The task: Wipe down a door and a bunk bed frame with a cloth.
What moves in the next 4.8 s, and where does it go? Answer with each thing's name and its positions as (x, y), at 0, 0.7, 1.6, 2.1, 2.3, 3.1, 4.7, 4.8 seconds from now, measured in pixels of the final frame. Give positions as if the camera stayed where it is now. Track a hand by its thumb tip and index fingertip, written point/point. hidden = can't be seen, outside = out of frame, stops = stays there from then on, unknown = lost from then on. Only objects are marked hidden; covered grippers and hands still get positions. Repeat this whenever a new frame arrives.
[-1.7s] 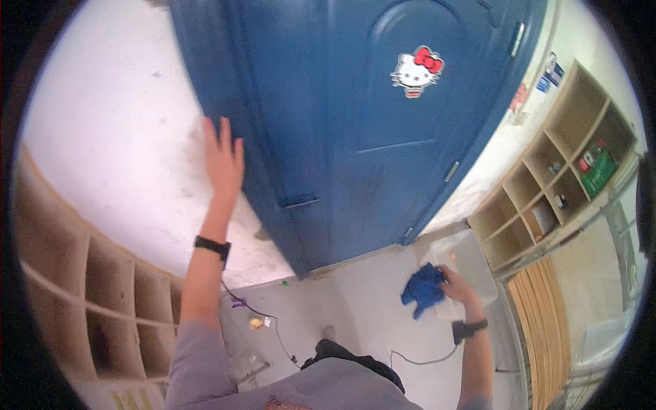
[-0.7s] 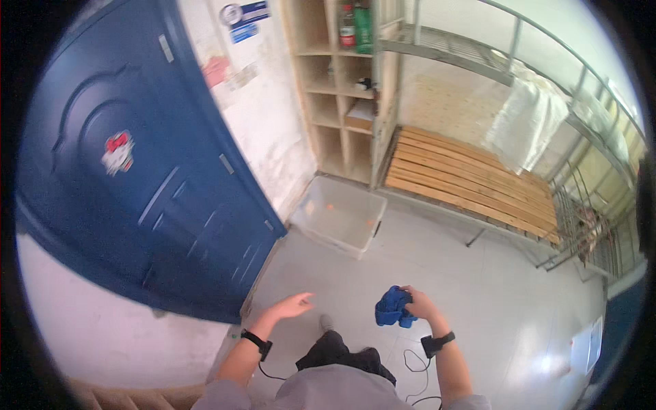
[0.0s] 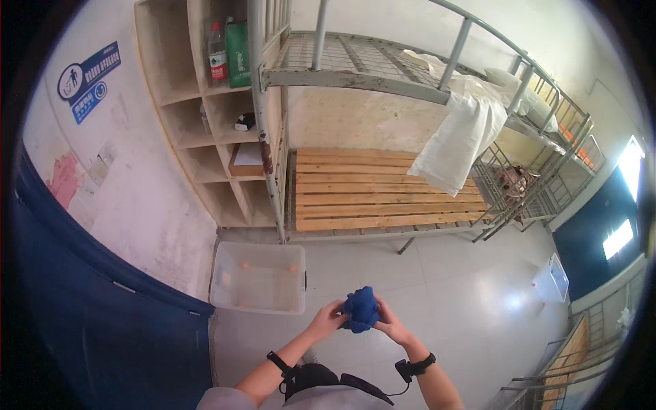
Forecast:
blue cleaning cloth: (360, 310) (325, 276) (407, 128) (380, 99) (398, 101) (377, 99) (355, 100) (350, 98)
large white fabric sheet: (459, 131) (459, 131) (459, 131) (459, 131) (459, 131) (458, 113) (465, 103) (472, 103)
left hand: (348, 315)/(349, 304) (316, 278)/(314, 271) (276, 156)/(275, 152) (361, 171)/(368, 165) (389, 162)/(398, 157) (463, 123)/(478, 114) (469, 85)/(469, 71) (478, 124)/(482, 114)
right hand: (370, 322)/(369, 294) (329, 273)/(327, 254) (396, 144)/(422, 128) (366, 121)/(364, 90) (387, 117)/(391, 88) (362, 108)/(362, 83) (351, 119)/(346, 102) (347, 115)/(343, 99)

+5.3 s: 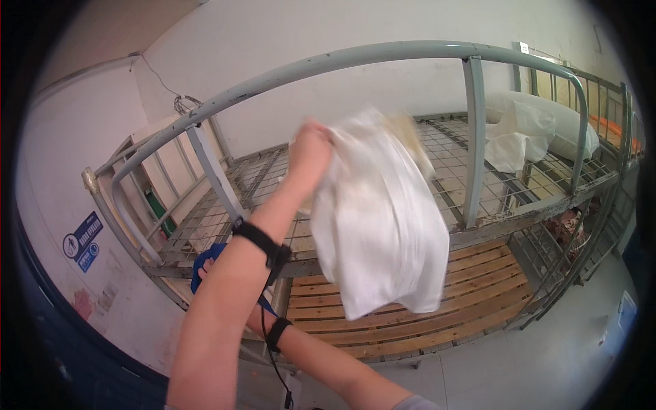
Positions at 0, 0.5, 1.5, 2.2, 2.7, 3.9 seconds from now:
blue cleaning cloth: (213, 269) (237, 260) (239, 265) (178, 262) (162, 227) (197, 198)
large white fabric sheet: (377, 205) (391, 192) (321, 190) stops
left hand: (323, 134)/(323, 128) (410, 241)/(424, 228) (177, 293)/(179, 288) (166, 249)/(155, 242) (163, 248)/(155, 244) (161, 246)/(154, 241)
right hand: (211, 293)/(204, 273) (215, 281)/(208, 258) (230, 277)/(214, 254) (174, 247)/(181, 221) (149, 201)/(153, 190) (142, 151)/(144, 129)

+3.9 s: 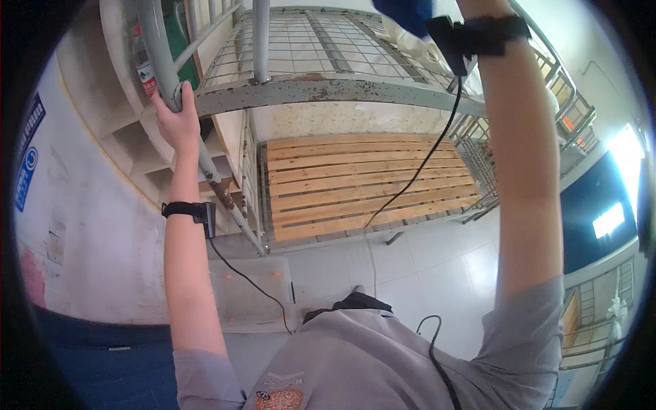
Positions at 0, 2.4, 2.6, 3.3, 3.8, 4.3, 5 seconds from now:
blue cleaning cloth: (405, 12) (451, 75) (429, 97) (416, 99) (424, 98) (478, 141) (477, 138)
large white fabric sheet: (425, 49) (425, 49) (425, 49) (425, 49) (425, 49) (425, 49) (498, 87)
left hand: (189, 79)/(162, 81) (181, 87)/(154, 93) (179, 89)/(154, 94) (181, 88)/(160, 91) (170, 88)/(143, 96) (163, 93)/(137, 102) (504, 113)/(501, 106)
right hand: outside (474, 29)/(499, 25) (450, 82)/(468, 72) (405, 103)/(427, 73) (435, 118)/(433, 100) (480, 146)/(491, 133) (482, 138)/(482, 127)

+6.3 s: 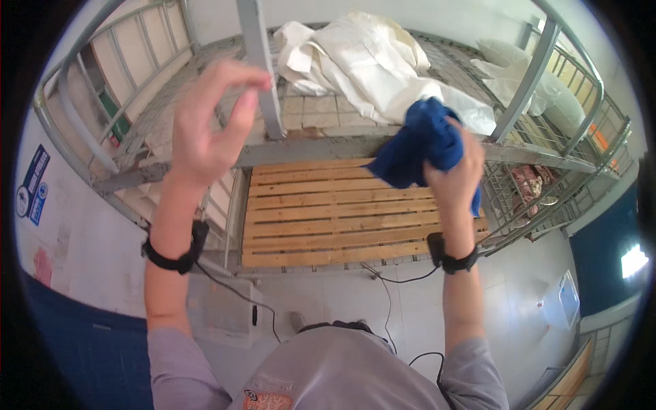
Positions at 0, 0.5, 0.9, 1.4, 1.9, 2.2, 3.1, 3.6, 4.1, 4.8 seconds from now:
blue cleaning cloth: (422, 146) (318, 149) outside outside (543, 59) (550, 53) (513, 113) (453, 161) (488, 134) (541, 154)
left hand: (257, 92)/(269, 77) (261, 147)/(256, 136) (265, 144)/(258, 136) (254, 141)/(248, 130) (218, 140)/(218, 132) (217, 135)/(217, 133) (200, 133)/(204, 134) (193, 131)/(195, 130) stops
right hand: (432, 154)/(443, 120) (336, 154)/(332, 114) unknown

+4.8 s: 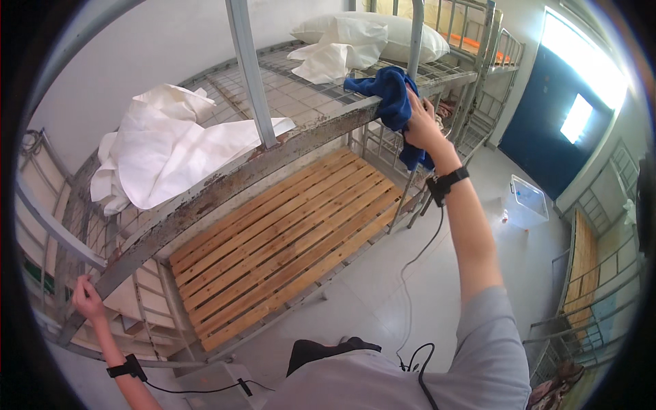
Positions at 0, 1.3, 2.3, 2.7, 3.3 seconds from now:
blue cleaning cloth: (393, 102) (318, 139) (325, 82) (328, 61) (411, 44)
right hand: (408, 123)/(397, 90) (341, 142)/(318, 118) unknown

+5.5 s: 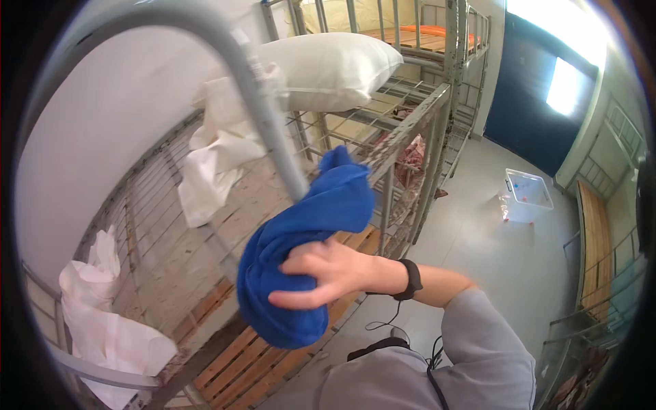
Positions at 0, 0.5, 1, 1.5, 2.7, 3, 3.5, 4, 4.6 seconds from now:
blue cleaning cloth: (299, 246) (322, 220) (368, 186) (401, 133) (437, 119) (425, 130) (423, 155) (420, 171) (415, 165)
right hand: (301, 275)/(275, 292) (325, 233)/(307, 218) (380, 170)/(365, 162) (420, 129)/(411, 107) (431, 150)/(428, 137) (418, 131)/(427, 112) (416, 144)/(416, 143) (414, 165)/(413, 161) (417, 154)/(415, 153)

